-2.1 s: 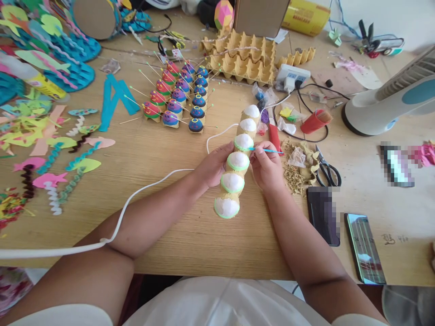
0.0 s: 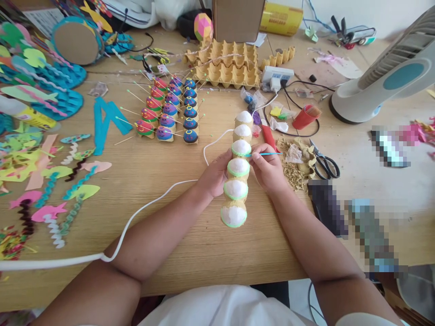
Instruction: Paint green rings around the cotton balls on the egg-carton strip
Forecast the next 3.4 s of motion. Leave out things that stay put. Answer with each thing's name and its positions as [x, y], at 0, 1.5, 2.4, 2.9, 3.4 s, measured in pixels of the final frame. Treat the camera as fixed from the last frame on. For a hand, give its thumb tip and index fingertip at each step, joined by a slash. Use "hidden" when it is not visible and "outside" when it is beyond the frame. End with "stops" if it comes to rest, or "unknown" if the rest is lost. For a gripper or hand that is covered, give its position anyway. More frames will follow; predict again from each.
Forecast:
left hand: [236, 143]/[241, 157] [236, 147]/[240, 153] [237, 148]/[244, 150] [236, 146]/[239, 149] [230, 144]/[236, 149]
right hand: [253, 153]/[254, 156] [253, 153]/[256, 157] [259, 153]/[258, 155] [259, 145]/[255, 152] [257, 147]/[255, 153]

